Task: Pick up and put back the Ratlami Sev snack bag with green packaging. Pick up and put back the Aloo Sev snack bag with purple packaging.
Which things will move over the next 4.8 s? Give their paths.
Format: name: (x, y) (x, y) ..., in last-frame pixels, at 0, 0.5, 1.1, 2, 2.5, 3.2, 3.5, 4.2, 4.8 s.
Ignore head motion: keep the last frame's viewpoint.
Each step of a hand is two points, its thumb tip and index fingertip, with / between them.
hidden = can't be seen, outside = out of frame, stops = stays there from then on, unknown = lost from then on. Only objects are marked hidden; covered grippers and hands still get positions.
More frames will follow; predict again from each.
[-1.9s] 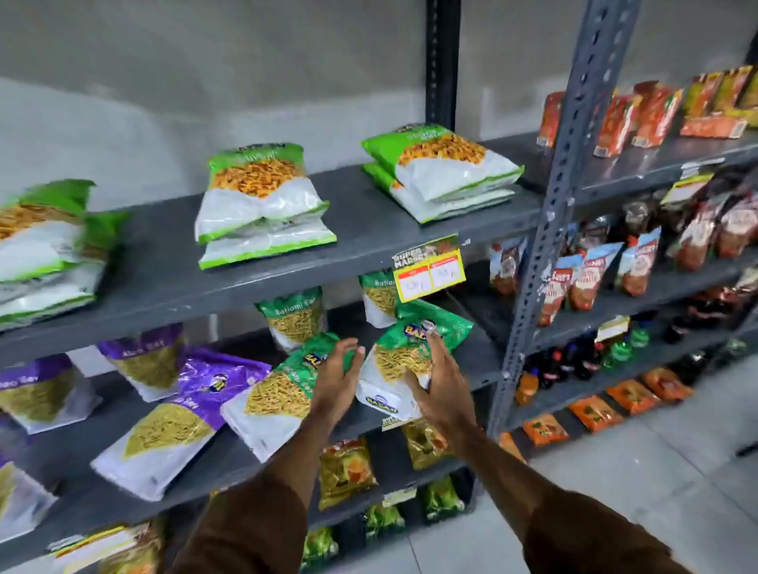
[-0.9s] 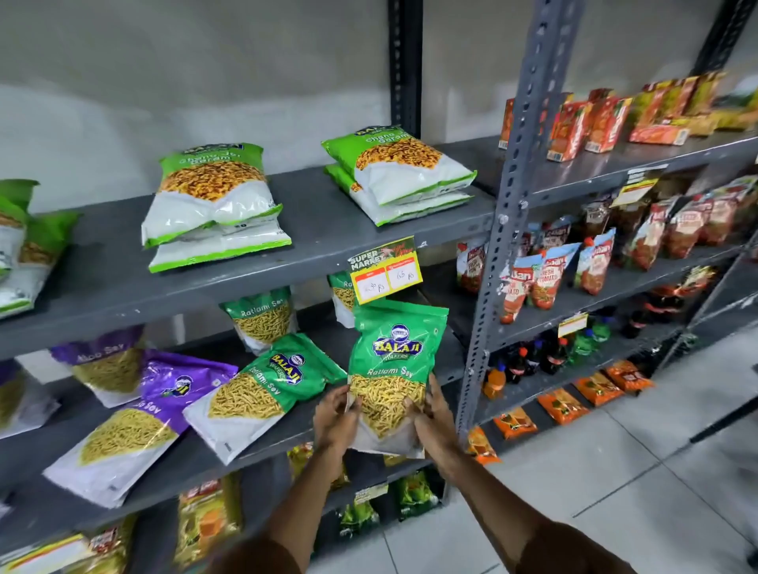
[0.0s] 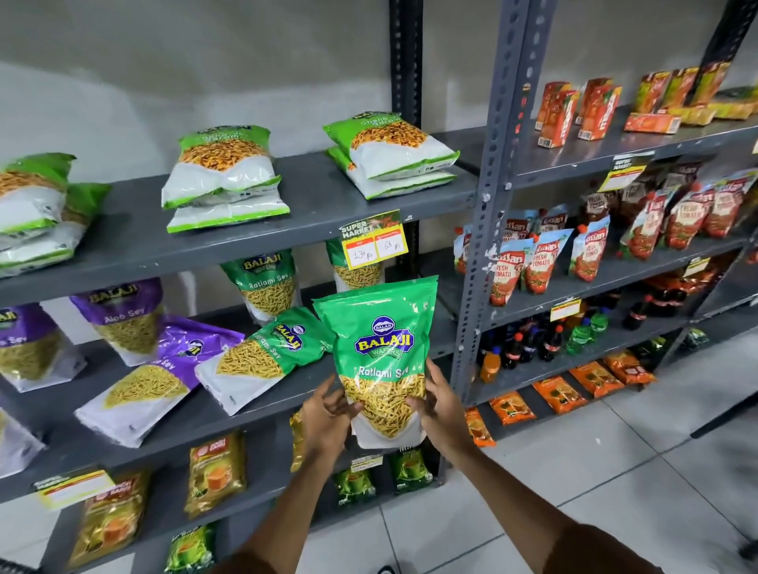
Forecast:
green Ratlami Sev snack bag: (381, 361) (391, 303) (394, 297) stops
green Ratlami Sev snack bag: (263, 356) (263, 356) (263, 356) (274, 355) (269, 355) (241, 386) (258, 354) (281, 323) (282, 321)
left hand: (363, 404)/(338, 375) (373, 332)/(360, 318) (362, 332)/(345, 318) (238, 333)/(239, 339) (233, 359)/(236, 359) (207, 435)/(186, 400) (245, 391)/(221, 361) (265, 347)/(250, 332) (111, 380)/(120, 388)
right hand: (403, 390)/(422, 355) (412, 325)/(411, 306) (404, 342)/(434, 319) (272, 362)/(294, 366) (260, 379)/(283, 359) (257, 423)/(288, 376) (288, 385)/(287, 348) (300, 347)/(313, 321) (158, 388)/(176, 389)

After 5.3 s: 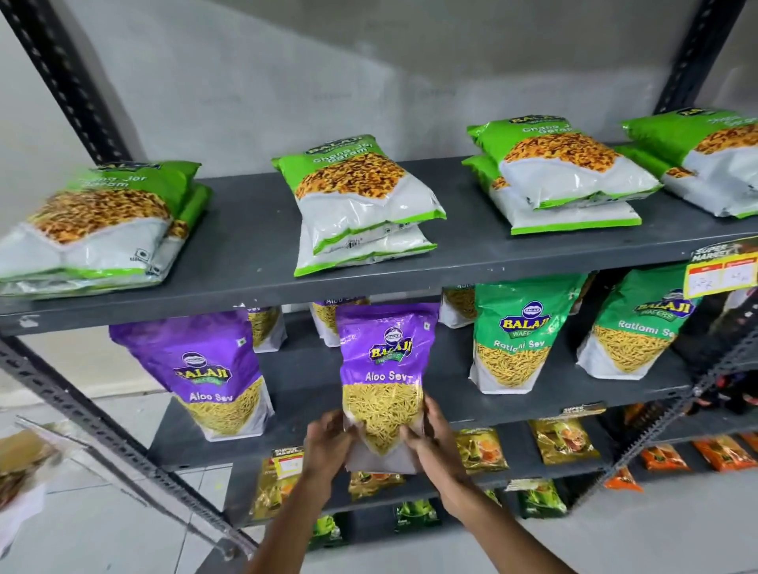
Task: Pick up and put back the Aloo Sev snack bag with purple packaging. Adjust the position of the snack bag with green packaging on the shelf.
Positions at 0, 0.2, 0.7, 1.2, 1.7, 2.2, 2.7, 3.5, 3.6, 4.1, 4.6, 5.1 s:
green Ratlami Sev snack bag: (640, 323) (640, 323) (640, 323) (640, 323) (640, 323) (640, 323) (640, 323) (640, 323) (640, 323) (640, 323) (641, 330) (611, 327)
green Ratlami Sev snack bag: (519, 335) (519, 335) (519, 335) (519, 335) (519, 335) (519, 335) (519, 335) (516, 330) (514, 331) (496, 334) (490, 334) (490, 334)
purple Aloo Sev snack bag: (384, 381) (378, 402) (375, 419) (373, 361) (354, 358) stops
left hand: (357, 432)/(362, 425) (360, 466)/(350, 439) (350, 495)/(325, 451) (355, 407)/(338, 385) (340, 399)/(318, 372) (345, 401)/(320, 379) (363, 404)/(315, 379) (521, 358)/(489, 346) (519, 358)/(486, 345) (518, 362)/(460, 348) (607, 354)/(594, 340) (626, 350)/(595, 340)
right hand: (398, 431)/(410, 394) (403, 468)/(417, 419) (402, 495)/(424, 432) (389, 413)/(397, 380) (361, 405)/(381, 372) (356, 404)/(373, 376) (375, 394)/(409, 368) (523, 370)/(534, 344) (520, 372)/(534, 347) (515, 377)/(529, 350) (669, 346)/(670, 348) (641, 340)/(659, 326)

